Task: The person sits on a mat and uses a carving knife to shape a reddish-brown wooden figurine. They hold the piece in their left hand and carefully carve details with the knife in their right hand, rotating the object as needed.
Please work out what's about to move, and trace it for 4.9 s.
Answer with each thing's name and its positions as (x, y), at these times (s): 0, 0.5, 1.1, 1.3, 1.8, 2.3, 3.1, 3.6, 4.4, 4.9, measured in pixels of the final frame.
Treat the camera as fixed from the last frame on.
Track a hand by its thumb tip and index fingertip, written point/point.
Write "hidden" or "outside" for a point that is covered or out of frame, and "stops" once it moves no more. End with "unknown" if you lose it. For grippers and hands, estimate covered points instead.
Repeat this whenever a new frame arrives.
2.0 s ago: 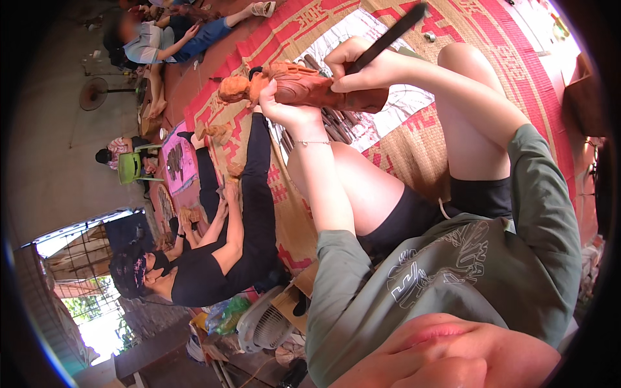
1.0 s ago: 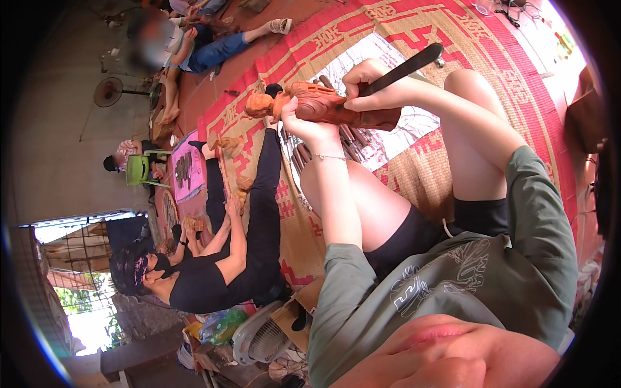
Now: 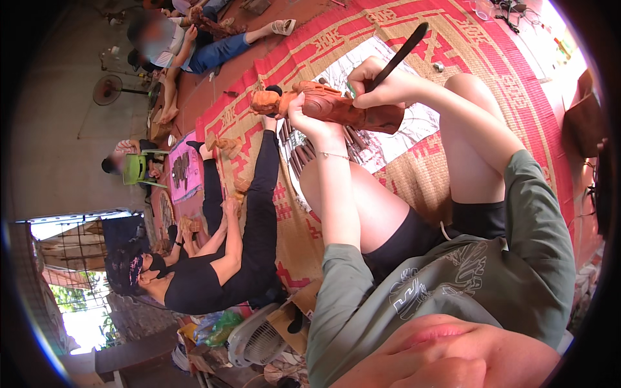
black carving knife: (392, 64) (392, 61) (392, 71) (396, 70) (394, 72) (391, 68) (393, 64) (390, 70) (389, 76) (392, 78)

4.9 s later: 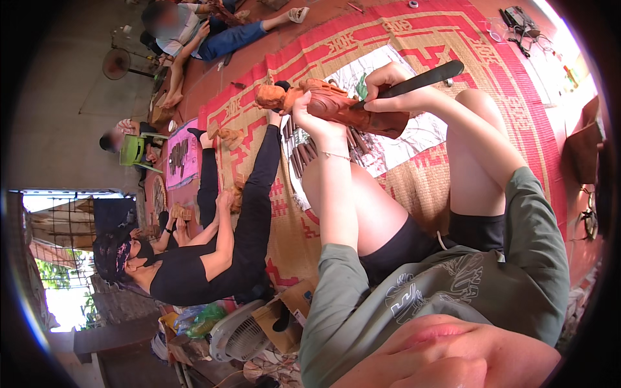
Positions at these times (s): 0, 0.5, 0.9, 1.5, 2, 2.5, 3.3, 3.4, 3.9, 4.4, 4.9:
black carving knife: (408, 85) (413, 81) (414, 79) (412, 87) (409, 100) (414, 95) (413, 105) (412, 105) (405, 103) stops
left hand: (303, 95)/(311, 81) (306, 93)/(315, 79) (303, 96)/(313, 76) (301, 106)/(314, 66) (302, 107)/(315, 67) (309, 106)/(320, 66) (306, 99)/(317, 74) (305, 99)/(316, 74) (303, 98)/(319, 76) (311, 97)/(320, 72) (311, 97)/(321, 73)
right hand: (373, 105)/(383, 101) (377, 106)/(390, 102) (376, 106)/(390, 103) (367, 101)/(378, 98) (361, 104)/(374, 100) (366, 103)/(379, 100) (369, 100)/(376, 95) (368, 100)/(375, 95) (359, 99)/(370, 94) stops

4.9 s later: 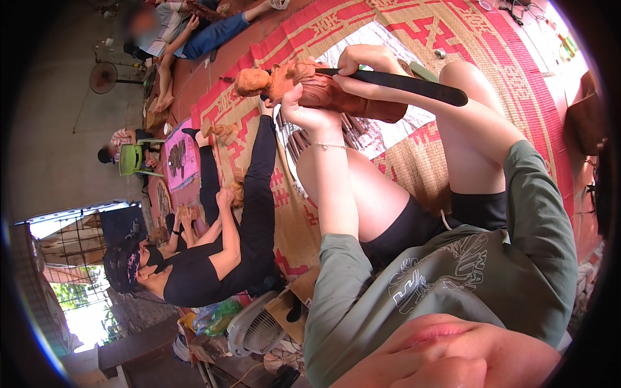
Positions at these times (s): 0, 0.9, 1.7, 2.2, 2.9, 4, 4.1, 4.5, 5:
reddish-brown wooden figurine: (323, 92) (324, 91) (331, 92) (327, 78) (346, 72) (354, 74) (356, 73) (364, 72) (369, 79)
black carving knife: (394, 81) (393, 78) (420, 66) (409, 74) (428, 39) (421, 51) (430, 43) (445, 43) (467, 43)
left hand: (293, 87)/(302, 60) (295, 86)/(306, 60) (298, 88)/(305, 67) (296, 84)/(298, 55) (304, 75)/(321, 51) (306, 69)/(327, 45) (310, 70)/(327, 44) (295, 82)/(325, 49) (298, 77)/(342, 58)
right hand: (343, 80)/(355, 74) (347, 80)/(356, 77) (370, 80)/(376, 71) (358, 75)/(369, 70) (374, 44)/(383, 42) (365, 53)/(374, 52) (372, 47)/(381, 47) (391, 47)/(398, 44) (402, 30)/(412, 31)

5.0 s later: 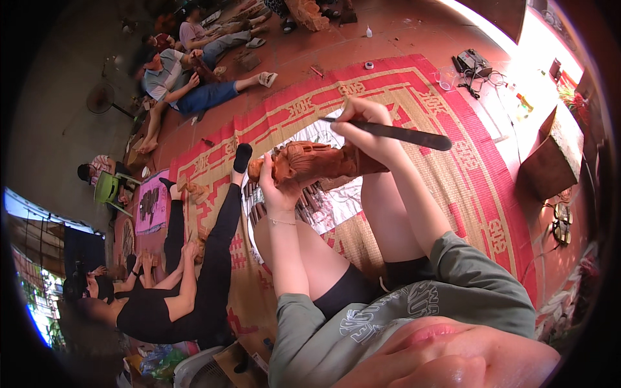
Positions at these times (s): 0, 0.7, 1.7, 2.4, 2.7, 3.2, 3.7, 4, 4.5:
reddish-brown wooden figurine: (315, 163) (338, 166) stops
black carving knife: (388, 131) (400, 128) (397, 128) (385, 125) (384, 128) (388, 127) (389, 128) (385, 131) (395, 128)
left hand: (262, 156)/(298, 145) (297, 170)/(319, 152) (279, 165)/(304, 153) (285, 168)/(306, 154) (285, 170)/(306, 156) stops
right hand: (337, 126)/(345, 126) (357, 135)/(364, 132) (356, 141)/(358, 136) (356, 148)/(362, 140) (353, 149)/(361, 142) (358, 147)/(365, 142) (360, 147)/(365, 142) (355, 149)/(362, 144) (360, 149)/(366, 144)

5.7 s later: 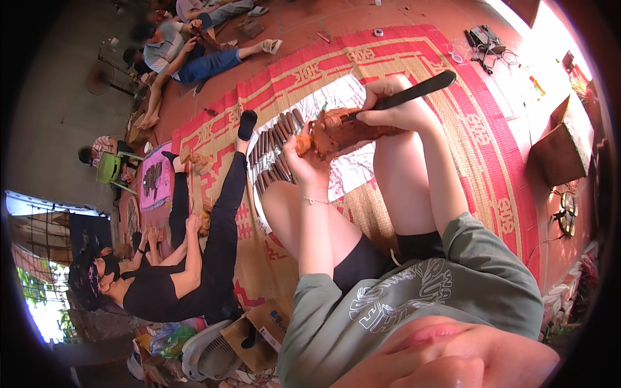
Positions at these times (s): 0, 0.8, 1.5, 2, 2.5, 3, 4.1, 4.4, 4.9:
reddish-brown wooden figurine: (349, 130) (353, 126) (353, 127) (354, 127) (357, 122) (361, 132) stops
black carving knife: (403, 97) (410, 91) (408, 88) (407, 83) (411, 76) (393, 67) (398, 73) (399, 85) (398, 86)
left hand: (290, 137)/(309, 121) (290, 136)/(310, 121) (290, 136)/(310, 120) (291, 136)/(304, 122) (286, 137)/(305, 129) (317, 138)/(324, 149) (318, 139)/(322, 153) stops
right hand: (367, 115)/(374, 110) (375, 111)/(384, 109) (375, 109)/(382, 106) (380, 105)/(386, 101) (386, 96)/(393, 94) (379, 105)/(384, 100) (379, 98)/(371, 97) (377, 109)/(368, 105) (376, 108)/(368, 105)

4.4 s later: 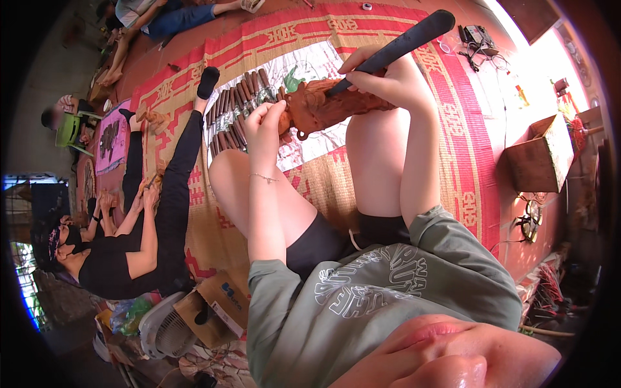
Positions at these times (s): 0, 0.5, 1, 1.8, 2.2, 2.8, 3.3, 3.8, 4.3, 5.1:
black carving knife: (388, 54) (387, 55) (394, 55) (399, 59) (406, 54) (409, 54) (401, 59) (405, 58) (401, 60) (418, 56)
right hand: (358, 76)/(348, 69) (356, 74)/(348, 69) (362, 72)/(351, 67) (365, 75)/(357, 70) (371, 71)/(364, 68) (370, 71)/(363, 71) (362, 74)/(356, 75) (365, 74)/(360, 75) (364, 75)/(357, 76) (378, 62)/(375, 63)

